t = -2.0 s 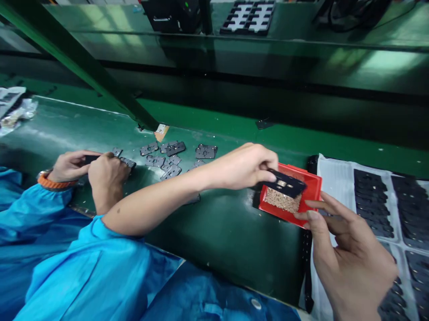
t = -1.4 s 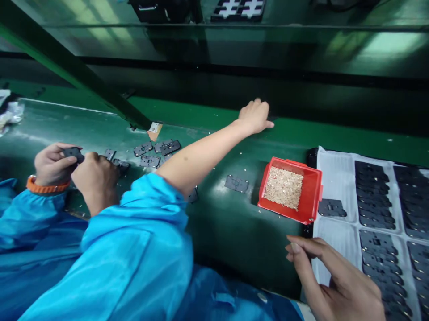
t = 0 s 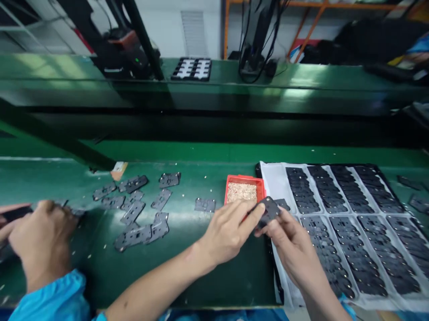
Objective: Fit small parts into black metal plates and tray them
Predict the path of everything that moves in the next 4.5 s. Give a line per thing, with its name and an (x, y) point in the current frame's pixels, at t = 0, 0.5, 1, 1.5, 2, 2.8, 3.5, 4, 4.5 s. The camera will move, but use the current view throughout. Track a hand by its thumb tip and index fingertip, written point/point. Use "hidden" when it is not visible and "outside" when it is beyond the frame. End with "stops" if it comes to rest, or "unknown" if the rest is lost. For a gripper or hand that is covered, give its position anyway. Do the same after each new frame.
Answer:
black metal plate stack: (267, 211) (256, 212) (252, 216) (252, 224) (254, 228) (253, 209) (254, 216) (257, 200) (257, 209)
left hand: (255, 222)/(267, 209) (257, 211)/(250, 215) (259, 227)/(257, 227) (251, 222)/(244, 235) (254, 222)/(245, 239) (243, 205)/(241, 220) (240, 207)/(237, 221) (250, 203)/(253, 206) (249, 205)/(250, 217)
right hand: (269, 219)/(262, 207) (259, 217)/(255, 206) (262, 217)/(262, 204) (272, 226)/(271, 222) (275, 232)/(269, 226) (261, 212)/(262, 204) (263, 224)/(261, 214) (270, 203)/(270, 197) (272, 205)/(268, 207)

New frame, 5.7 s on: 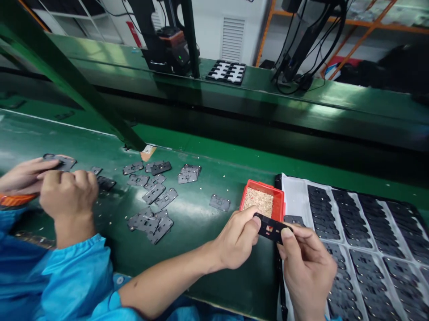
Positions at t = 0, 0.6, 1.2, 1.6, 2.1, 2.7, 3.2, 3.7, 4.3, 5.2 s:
black metal plate stack: (270, 229) (269, 230) (267, 234) (262, 239) (257, 239) (251, 239) (241, 241) (237, 246) (215, 207) (214, 215)
left hand: (259, 215)/(255, 232) (259, 215)/(252, 232) (255, 220)/(253, 238) (252, 223)/(246, 241) (246, 226)/(250, 242) (240, 232)/(239, 246) (230, 231)/(227, 237) (227, 239)/(224, 241) (206, 205)/(209, 199) (204, 218)/(210, 213)
right hand: (284, 229)/(285, 232) (280, 230)/(281, 230) (277, 235)/(277, 235) (272, 247)/(273, 241) (268, 236)/(265, 239) (258, 227)/(263, 238) (252, 238)/(256, 243) (247, 244)/(248, 247) (233, 254)/(231, 255) (228, 263)/(224, 270)

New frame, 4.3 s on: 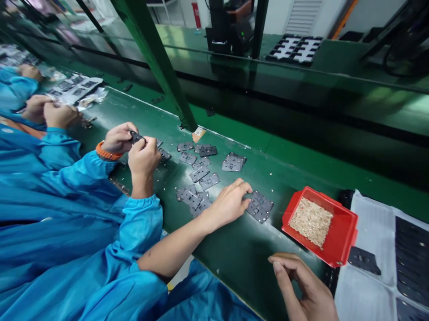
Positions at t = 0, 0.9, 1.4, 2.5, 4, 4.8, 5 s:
black metal plate stack: (257, 205) (256, 214) (260, 212) outside outside outside outside
left hand: (247, 200)/(252, 195) (244, 213)/(252, 210) (249, 213)/(261, 206) outside (361, 256)/(376, 253) outside (373, 240)/(395, 249)
right hand: (276, 265)/(272, 265) (271, 273)/(265, 277) (268, 276)/(261, 281) outside/(342, 316) outside outside outside

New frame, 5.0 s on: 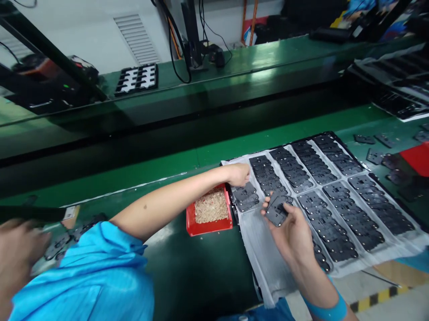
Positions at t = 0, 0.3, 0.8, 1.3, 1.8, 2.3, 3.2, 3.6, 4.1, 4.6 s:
black metal plate stack: (278, 209) (270, 200) (276, 197) (264, 191) (269, 193) (248, 178) hidden hidden hidden hidden
black metal plate: hidden hidden hidden hidden hidden hidden hidden (139, 206) (222, 220) (243, 173)
left hand: (241, 186)/(245, 184) (254, 183)/(250, 184) (242, 187)/(241, 184) (262, 185)/(254, 183) (239, 181)/(240, 176) (248, 178)/(246, 177) (215, 161)/(215, 156) (138, 215)/(137, 204) (212, 226)/(220, 226) (249, 180)/(243, 177)
right hand: (281, 200)/(275, 197) (268, 194)/(267, 194) (272, 188)/(274, 192) (261, 180)/(260, 181) (271, 190)/(269, 190) (251, 184)/(249, 182) (240, 226)/(240, 205) unknown

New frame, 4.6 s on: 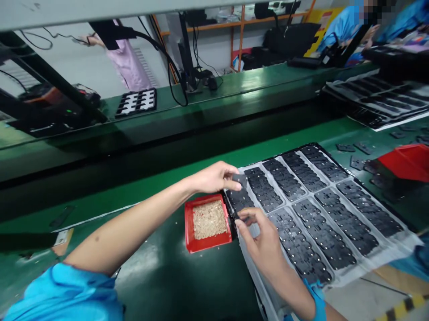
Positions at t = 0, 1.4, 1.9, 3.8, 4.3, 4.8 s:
black metal plate: (238, 185) (238, 195) hidden hidden hidden hidden
black metal plate: hidden hidden hidden (149, 311) outside outside
left hand: (243, 192)/(238, 189) (242, 190)/(233, 187) (158, 307)/(173, 309) (147, 317)/(159, 310) outside outside
right hand: (240, 219)/(239, 217) (253, 276)/(257, 292) outside (171, 301)/(163, 296) (168, 310)/(145, 320) (167, 310)/outside

